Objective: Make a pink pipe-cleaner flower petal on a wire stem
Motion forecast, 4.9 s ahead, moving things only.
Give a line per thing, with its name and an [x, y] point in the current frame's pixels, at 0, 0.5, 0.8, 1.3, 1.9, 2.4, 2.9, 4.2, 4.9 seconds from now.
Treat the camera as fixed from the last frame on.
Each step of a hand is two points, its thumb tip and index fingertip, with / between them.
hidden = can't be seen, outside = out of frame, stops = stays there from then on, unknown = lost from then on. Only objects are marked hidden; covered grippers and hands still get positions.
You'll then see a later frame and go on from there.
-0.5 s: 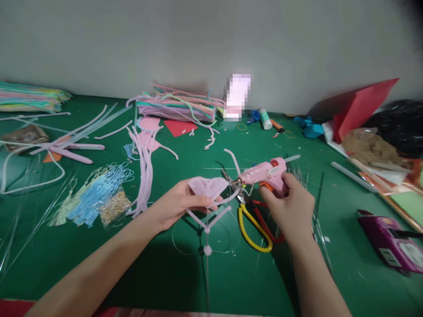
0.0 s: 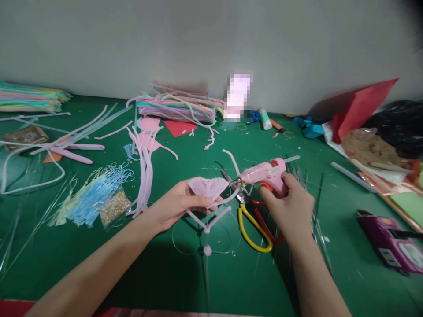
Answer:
pink pipe-cleaner petal on wire frame: [208, 188] [208, 189] [209, 190] [211, 191] [215, 196] [214, 195] [212, 198] stops
pink hot glue gun: [268, 173] [290, 167] [275, 169] stops
left hand: [216, 201]/[217, 191] [216, 201]/[216, 189] [218, 204]/[216, 193] [221, 205]/[219, 192] [226, 213]/[220, 204] [224, 210]/[219, 202] [218, 198]/[214, 195] [223, 206]/[218, 204] [224, 208]/[214, 205]
right hand: [263, 187]/[274, 191] [277, 173]/[282, 187] [264, 177]/[276, 181] [240, 186]/[237, 188] [239, 185]/[238, 188] [235, 196]/[235, 185] [228, 198]/[229, 185] [220, 207]/[223, 198] [220, 208]/[225, 201]

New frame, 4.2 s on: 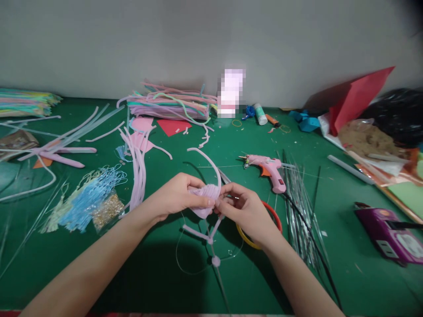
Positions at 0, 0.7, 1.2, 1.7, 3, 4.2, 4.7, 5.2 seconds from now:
pink pipe-cleaner petal on wire frame: [207, 200] [207, 200] [208, 203] [207, 202] [205, 204] [206, 206] [204, 203] [199, 204]
left hand: [216, 206]/[211, 204] [217, 208]/[208, 205] [218, 210]/[211, 206] [219, 210]/[214, 205] [218, 210]/[215, 201] [222, 202]/[218, 205] [220, 198]/[214, 201] [215, 196]/[205, 203]
right hand: [213, 207]/[216, 197] [214, 207]/[218, 200] [215, 207]/[218, 200] [216, 204]/[219, 193] [216, 200]/[220, 196] [221, 191]/[221, 191] [221, 194]/[221, 192] [219, 202]/[209, 198]

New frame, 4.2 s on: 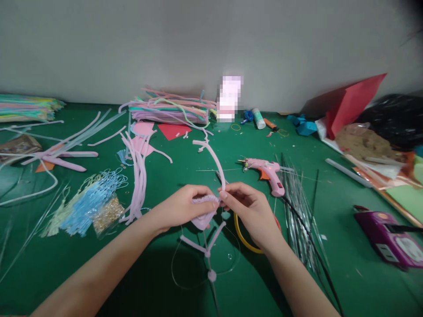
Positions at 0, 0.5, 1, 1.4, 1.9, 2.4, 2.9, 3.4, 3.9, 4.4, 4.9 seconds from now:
left hand: [221, 205]/[217, 208] [219, 201]/[213, 205] [214, 199]/[205, 206] [213, 202]/[211, 211] [213, 207]/[210, 217] [214, 210]/[210, 196] [212, 223]/[214, 207] [213, 218]/[214, 201] [212, 212]/[209, 199] [210, 211]/[206, 199] [210, 213]/[206, 203]
right hand: [221, 194]/[221, 195] [221, 198]/[220, 196] [218, 206]/[209, 201] [224, 191]/[223, 196] [211, 205]/[213, 207] [211, 206]/[215, 210] [211, 206]/[214, 212] [215, 202]/[217, 211] [211, 207]/[212, 213] [210, 215]/[209, 210] [207, 218]/[211, 211]

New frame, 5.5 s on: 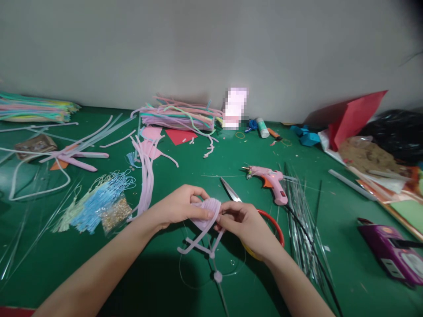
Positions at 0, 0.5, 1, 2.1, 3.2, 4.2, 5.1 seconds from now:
left hand: [216, 217]/[212, 207] [217, 216]/[213, 208] [217, 213]/[211, 205] [216, 215]/[212, 204] [217, 221]/[213, 209] [216, 228]/[214, 212] [218, 231]/[214, 215]
right hand: [214, 220]/[214, 217] [213, 218]/[219, 217] [211, 217]/[214, 214] [212, 212]/[213, 211] [220, 204]/[218, 211] [221, 202]/[224, 215] [219, 204]/[222, 217]

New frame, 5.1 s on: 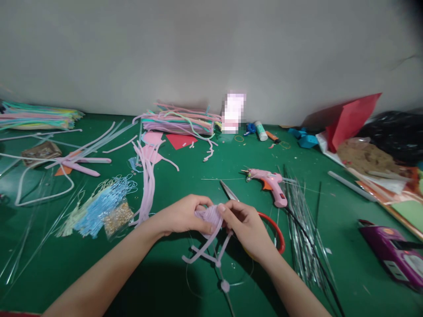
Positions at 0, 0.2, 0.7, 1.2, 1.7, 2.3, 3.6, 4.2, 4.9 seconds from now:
pink pipe-cleaner petal on wire frame: [210, 219] [211, 222] [212, 225] [214, 226] [212, 227] [216, 220] [218, 210] [218, 204] [218, 201]
left hand: [218, 233]/[214, 218] [216, 236]/[218, 216] [220, 240]/[220, 217] [224, 215]/[221, 214] [220, 212]/[214, 218] [219, 209]/[215, 214] [214, 192]/[207, 206] [213, 192]/[205, 202] [219, 212]/[220, 209]
right hand: [219, 206]/[222, 220] [219, 206]/[224, 221] [217, 207]/[223, 222] [223, 204]/[234, 222] [220, 205]/[230, 223] [225, 202]/[233, 220] [232, 197]/[235, 215] [232, 196]/[235, 213] [218, 210]/[214, 208]

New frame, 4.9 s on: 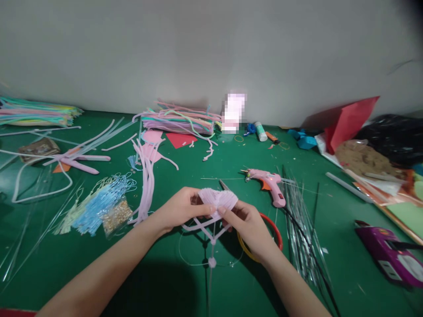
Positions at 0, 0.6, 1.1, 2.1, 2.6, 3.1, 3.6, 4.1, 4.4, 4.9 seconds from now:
pink pipe-cleaner petal on wire frame: [217, 201] [217, 199] [211, 191] [198, 192] [202, 196] [202, 199] [202, 199] [203, 199] [197, 208] [193, 210]
scissors with red and yellow handles: [241, 211] [241, 211] [241, 211] [258, 220] [262, 227] [261, 222] [260, 222] [254, 214] [245, 216] [241, 215]
left hand: [218, 211]/[219, 208] [220, 214]/[222, 210] [214, 200]/[214, 203] [204, 195]/[204, 203] [202, 195]/[205, 198] [203, 196]/[205, 200] [204, 197]/[206, 201] [203, 197]/[207, 202] [207, 206]/[211, 198] [207, 209]/[205, 207]
right hand: [218, 210]/[213, 207] [217, 210]/[214, 206] [245, 206]/[247, 201] [246, 251]/[259, 210] [266, 230]/[268, 211] [270, 224]/[270, 208] [270, 225]/[268, 207] [255, 216]/[260, 201] [244, 218]/[249, 204] [246, 216]/[245, 203]

